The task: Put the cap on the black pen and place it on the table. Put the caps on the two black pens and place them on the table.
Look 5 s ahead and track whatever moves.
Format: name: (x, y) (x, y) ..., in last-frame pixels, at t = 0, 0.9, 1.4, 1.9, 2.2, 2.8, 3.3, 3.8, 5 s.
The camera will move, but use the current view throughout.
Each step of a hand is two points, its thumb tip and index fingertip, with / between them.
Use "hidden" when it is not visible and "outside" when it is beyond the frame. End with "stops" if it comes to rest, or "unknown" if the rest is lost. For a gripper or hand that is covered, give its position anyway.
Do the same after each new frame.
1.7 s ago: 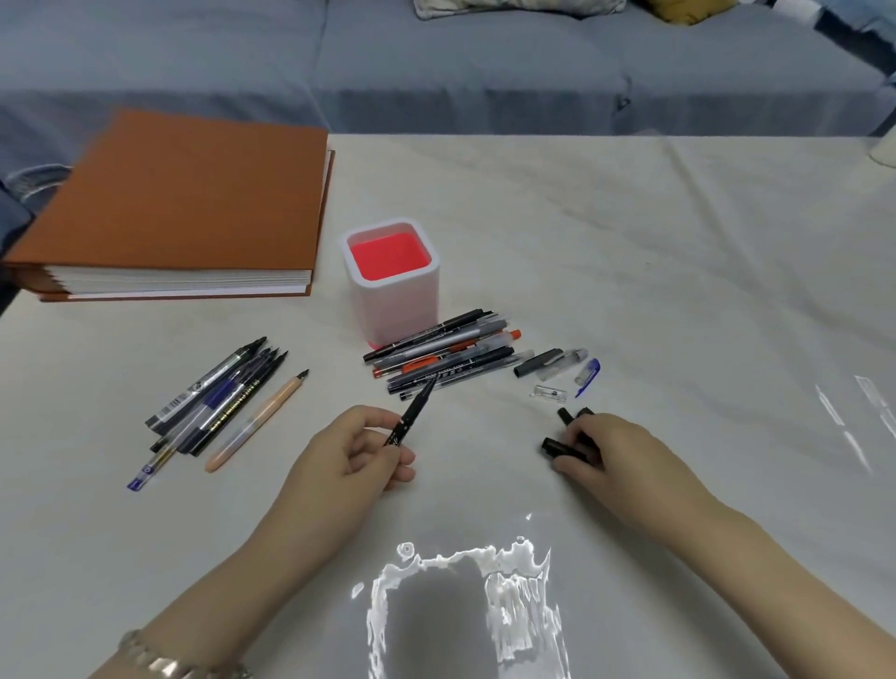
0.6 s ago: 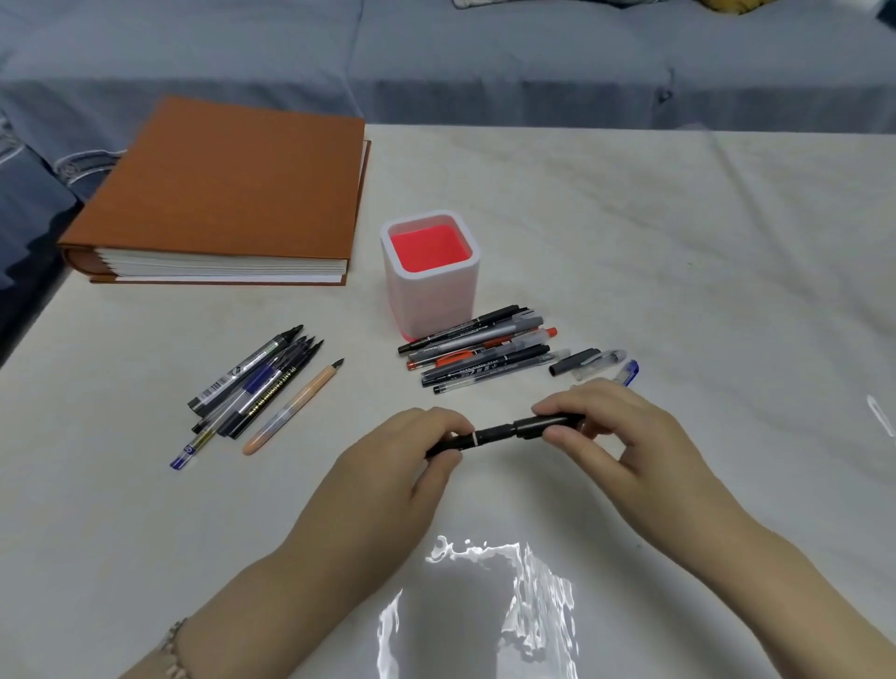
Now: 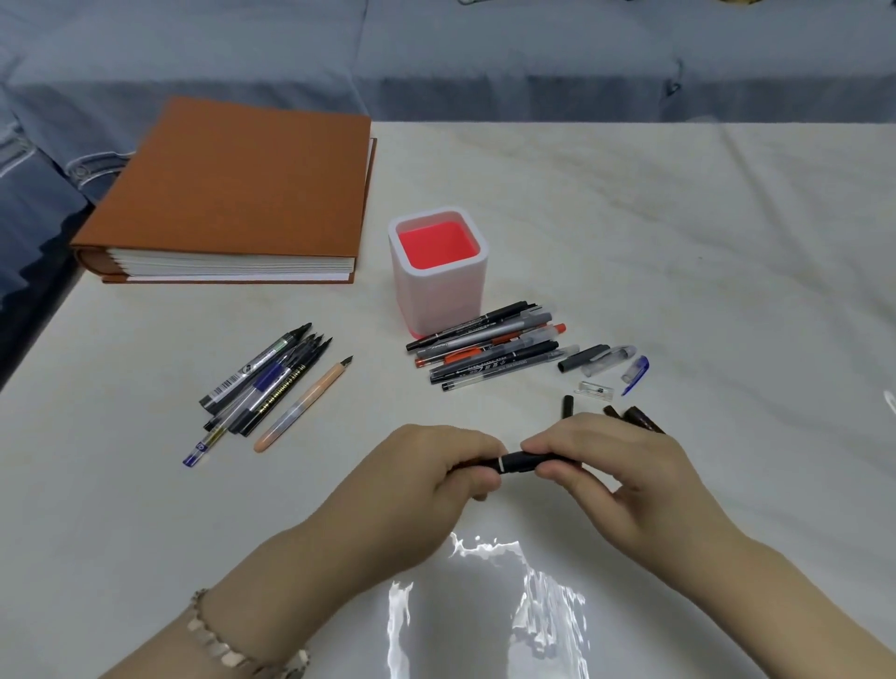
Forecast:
black twin-tip marker pen: (497, 463) (440, 417) (444, 422) (439, 432) (442, 434) (459, 435) (473, 451) (350, 400) (340, 393)
black twin-tip marker pen: (468, 323) (468, 323) (468, 323) (468, 323) (468, 323) (468, 323) (468, 323) (468, 323) (446, 347)
black marker cap: (532, 461) (381, 424) (379, 442) (372, 453) (374, 455) (376, 459) (414, 467) hidden hidden
small black marker cap: (613, 414) (615, 409) (579, 387) (540, 398) (533, 405) (542, 412) (531, 439) hidden hidden
left hand: (501, 455)/(496, 494) (437, 426)/(431, 413) (436, 450)/(422, 431) (429, 453)/(416, 444) (433, 455)/(420, 448) (463, 451)/(462, 440) (461, 454)/(476, 436) (329, 412)/(350, 434) (347, 396)/(351, 423)
right hand: (531, 458)/(514, 447) (614, 401)/(617, 411) (584, 379)/(582, 364) (544, 392)/(547, 373) (537, 397)/(540, 377) (539, 412)/(540, 401) (507, 453)/(504, 439) (499, 344)/(473, 326) (450, 342)/(439, 344)

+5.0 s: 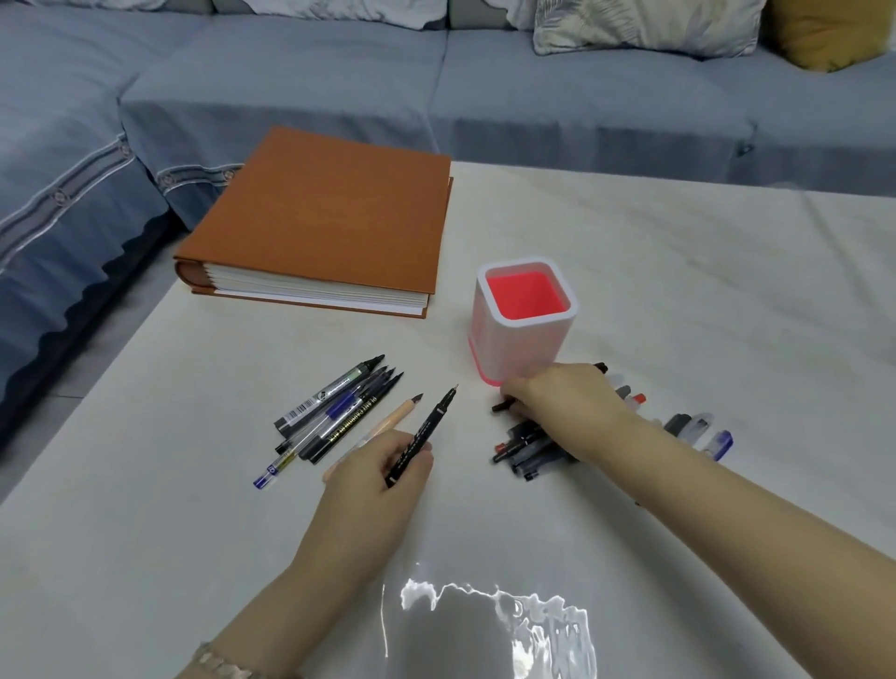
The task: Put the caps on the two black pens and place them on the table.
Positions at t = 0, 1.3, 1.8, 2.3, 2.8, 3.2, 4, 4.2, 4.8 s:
black twin-tip marker pen: (421, 437) (474, 479) (541, 505) (548, 518) (551, 511) (521, 458) (542, 494) (540, 496) (550, 475)
black twin-tip marker pen: (521, 398) (471, 559) (514, 489) (517, 486) (508, 490) (507, 541) (544, 565) (577, 557) (584, 531)
small black marker cap: hidden (647, 461) (598, 458) (571, 475) (582, 479) (533, 399) (570, 434) (566, 435) (576, 425)
left hand: (428, 440)/(430, 469) (489, 492)/(500, 480) (505, 494)/(539, 530) (532, 532)/(540, 512) (539, 520)/(531, 522) (526, 470)/(524, 484) (542, 533)/(553, 556) (542, 536)/(555, 557) (556, 526)/(555, 532)
right hand: (525, 393)/(512, 392) (638, 424)/(618, 428) (610, 447)/(575, 438) (587, 461)/(554, 453) (576, 467)/(545, 476) (596, 517)/(590, 485) (596, 501)/(611, 452) (614, 532)/(613, 485) (588, 489)/(589, 479)

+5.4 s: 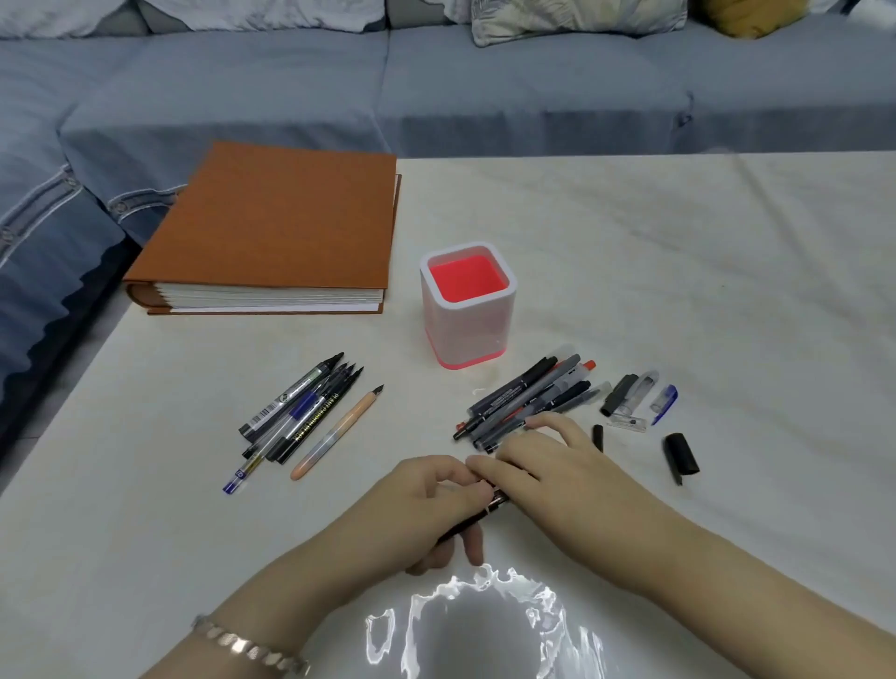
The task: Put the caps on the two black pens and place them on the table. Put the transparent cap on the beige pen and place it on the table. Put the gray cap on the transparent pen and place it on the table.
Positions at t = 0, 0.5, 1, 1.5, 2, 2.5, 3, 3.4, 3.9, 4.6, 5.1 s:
black twin-tip marker pen: (490, 400) (497, 381) (498, 358) stops
black twin-tip marker pen: (479, 515) (500, 394) (506, 367) stops
beige pen: (337, 433) (350, 417) (418, 434) (441, 451) (468, 464) (490, 482) (549, 481) (468, 452) (481, 392) (468, 398) (468, 398)
frosted transparent cap: (640, 391) (640, 391) (640, 391) (645, 398) (597, 424) (562, 460) (584, 474) (520, 422) hidden hidden hidden
transparent pen with silver barrel: (298, 420) (298, 420) (298, 420) (298, 420) (298, 420) (298, 420) (298, 420) (298, 420) (298, 420) (317, 415) (325, 428)
gray pen cap: (619, 395) (619, 395) (619, 395) (619, 395) (619, 395) (619, 395) (619, 395) (616, 394) (599, 399) (489, 453) (489, 471)
left hand: (492, 479)/(491, 503) (343, 433)/(350, 415) (413, 428)/(432, 414) (453, 444)/(469, 450) (479, 464)/(498, 459) (515, 485)/(533, 488) (544, 480)/(543, 511) (456, 463)/(476, 455) (470, 383)/(471, 366) (307, 430)/(298, 409) (314, 464)/(304, 453)
right hand: (533, 475)/(479, 454) (532, 398)/(520, 370) (699, 426)/(667, 409) (642, 401)/(630, 381) (592, 413)/(578, 421) (551, 458)/(528, 457) (549, 468)/(531, 471) (634, 389)/(613, 366) (623, 414)/(594, 393) (498, 441)/(474, 446) (497, 463)/(473, 468)

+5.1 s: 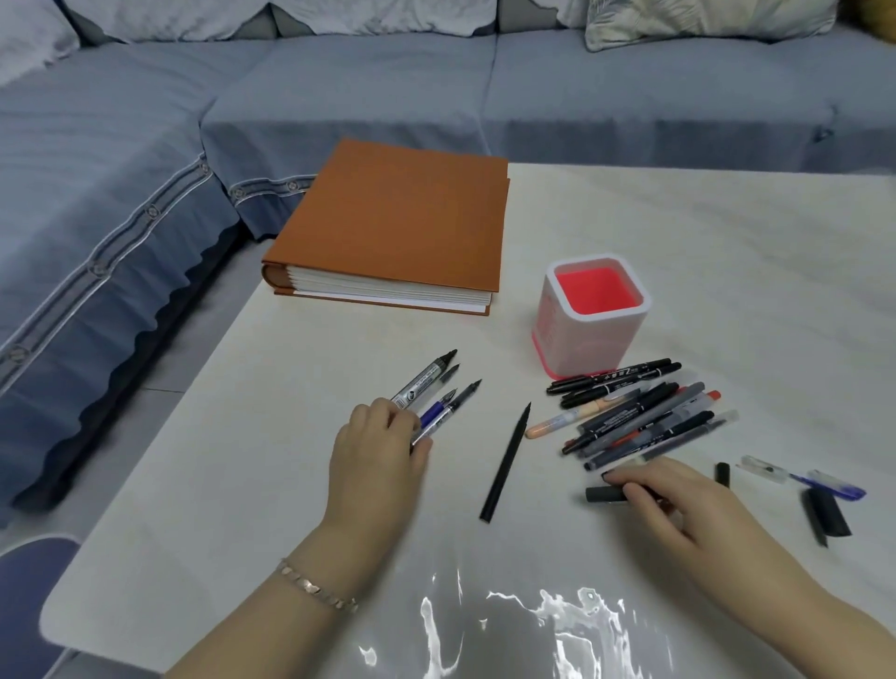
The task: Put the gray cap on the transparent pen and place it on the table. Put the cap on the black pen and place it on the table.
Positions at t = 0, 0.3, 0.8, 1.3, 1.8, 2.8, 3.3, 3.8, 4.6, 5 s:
transparent pen with silver barrel: (435, 423) (446, 425) (543, 453) (585, 473) (623, 500) (640, 409) stops
gray pen cap: (612, 494) (613, 500) (678, 448) (713, 465) (682, 502) (690, 399) stops
slim black pen with gold lettering: (505, 463) (505, 463) (505, 463) (505, 463) (505, 463) (534, 426) (588, 462) (627, 483) (663, 496) (683, 505)
slim black pen cap: (722, 475) (722, 475) (722, 475) (722, 475) (722, 475) (722, 475) (733, 485) (774, 454) (766, 463) (774, 502)
left hand: (418, 455)/(411, 444) (420, 469)/(414, 463) (526, 450)/(539, 470) (559, 486)/(562, 481) (608, 489)/(612, 519) (513, 437)/(509, 441) (565, 456)/(580, 465) (603, 479)/(618, 493) (626, 492)/(640, 506) (643, 501)/(633, 507)
right hand: (619, 488)/(593, 488) (618, 491)/(590, 486) (683, 452)/(671, 443) (714, 465)/(712, 459) (680, 507)/(660, 482) (833, 486)/(819, 475) (712, 474)/(702, 456) (749, 444)/(752, 421) (702, 454)/(715, 420) (689, 485)/(693, 478)

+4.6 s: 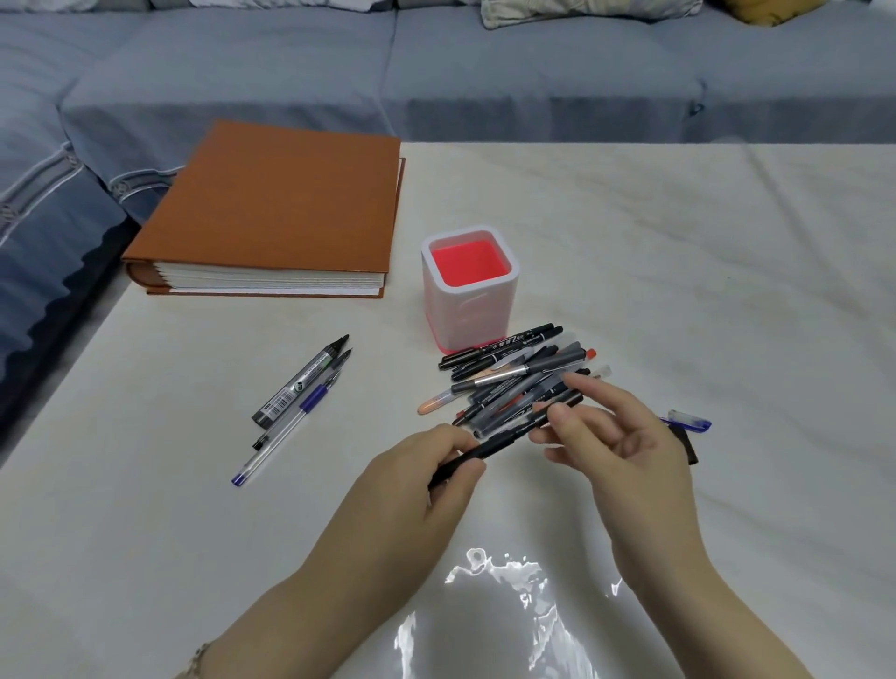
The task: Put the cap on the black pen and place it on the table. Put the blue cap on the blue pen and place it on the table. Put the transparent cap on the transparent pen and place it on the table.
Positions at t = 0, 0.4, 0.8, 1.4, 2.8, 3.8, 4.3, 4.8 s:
slim black pen with gold lettering: (486, 449) (501, 455) (469, 429) (486, 369) stops
slim black pen cap: (560, 405) (547, 438) (513, 429) (541, 352) (541, 352) hidden hidden hidden
blue pen with clear barrel: (287, 427) (287, 427) (287, 427) (341, 422) (487, 429) (489, 363) (482, 351) (482, 351)
clear cap with blue clip: (687, 421) (687, 421) (687, 421) (687, 421) (555, 405) (537, 359) (528, 334) (528, 334)
transparent pen with black tip: (301, 400) (301, 400) (301, 400) (301, 400) (301, 400) (320, 378) (377, 391) (428, 422)
left hand: (481, 452)/(491, 463) (491, 458)/(488, 465) (403, 419)/(409, 421) (340, 415)/(335, 423) (474, 439)/(481, 446) (305, 414)/(307, 399) (361, 406)/(362, 411) (447, 424)/(458, 428)
right hand: (547, 406)/(556, 374) (538, 437)/(534, 429) (525, 435)/(519, 427) (602, 413)/(579, 390) (551, 397)/(540, 400) (553, 365)/(538, 348) (664, 441)/(654, 429) (611, 409)/(613, 414)

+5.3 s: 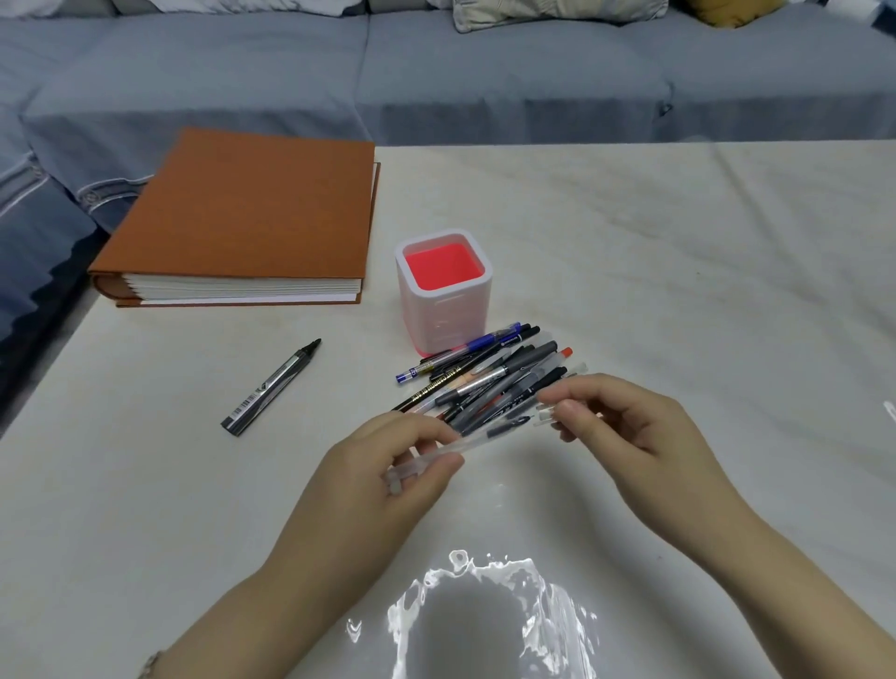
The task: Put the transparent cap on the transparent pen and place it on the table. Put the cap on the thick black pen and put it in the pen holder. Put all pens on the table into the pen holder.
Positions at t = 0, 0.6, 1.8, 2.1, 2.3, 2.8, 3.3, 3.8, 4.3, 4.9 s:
transparent pen with black tip: (455, 447) (477, 452) (472, 350) (472, 350) (472, 350) (472, 350) (472, 350) (472, 350) hidden hidden
small transparent cap: (546, 413) (517, 447) (522, 323) (522, 323) (522, 323) (522, 323) (522, 323) hidden hidden hidden
thick black marker: (269, 389) (269, 389) (414, 421) (463, 436) (462, 441) (469, 447) (510, 413) (542, 280) (361, 317) (361, 317)
thick black cap with clip: (653, 429) (653, 429) (653, 434) (638, 420) (609, 405) (552, 400) (558, 396) (615, 280) (363, 294) (363, 294)
pink and white pen holder: (444, 291) (444, 291) (444, 291) (444, 291) (444, 291) (444, 291) (444, 291) (446, 294) (368, 339) (369, 361)
bunch of gray, black and orange pens: (510, 393) (510, 393) (510, 393) (510, 393) (510, 393) (510, 393) (510, 393) (510, 393) (510, 393) (490, 406)
left hand: (467, 460)/(468, 437) (466, 457)/(469, 453) (425, 422)/(434, 406) (474, 443)/(485, 431) (474, 452)/(486, 436) (479, 461)/(492, 439) (517, 437)/(520, 430) (479, 307)/(406, 225) (382, 363)/(350, 272) (369, 387)/(331, 287)
right hand: (551, 402)/(531, 396) (533, 448)/(506, 446) (640, 437)/(657, 403) (626, 420)/(605, 401) (606, 400)/(603, 378) (541, 404)/(542, 361) (563, 382)/(547, 364) (593, 278)/(604, 245) (432, 290)/(424, 252) (523, 386)/(509, 387)

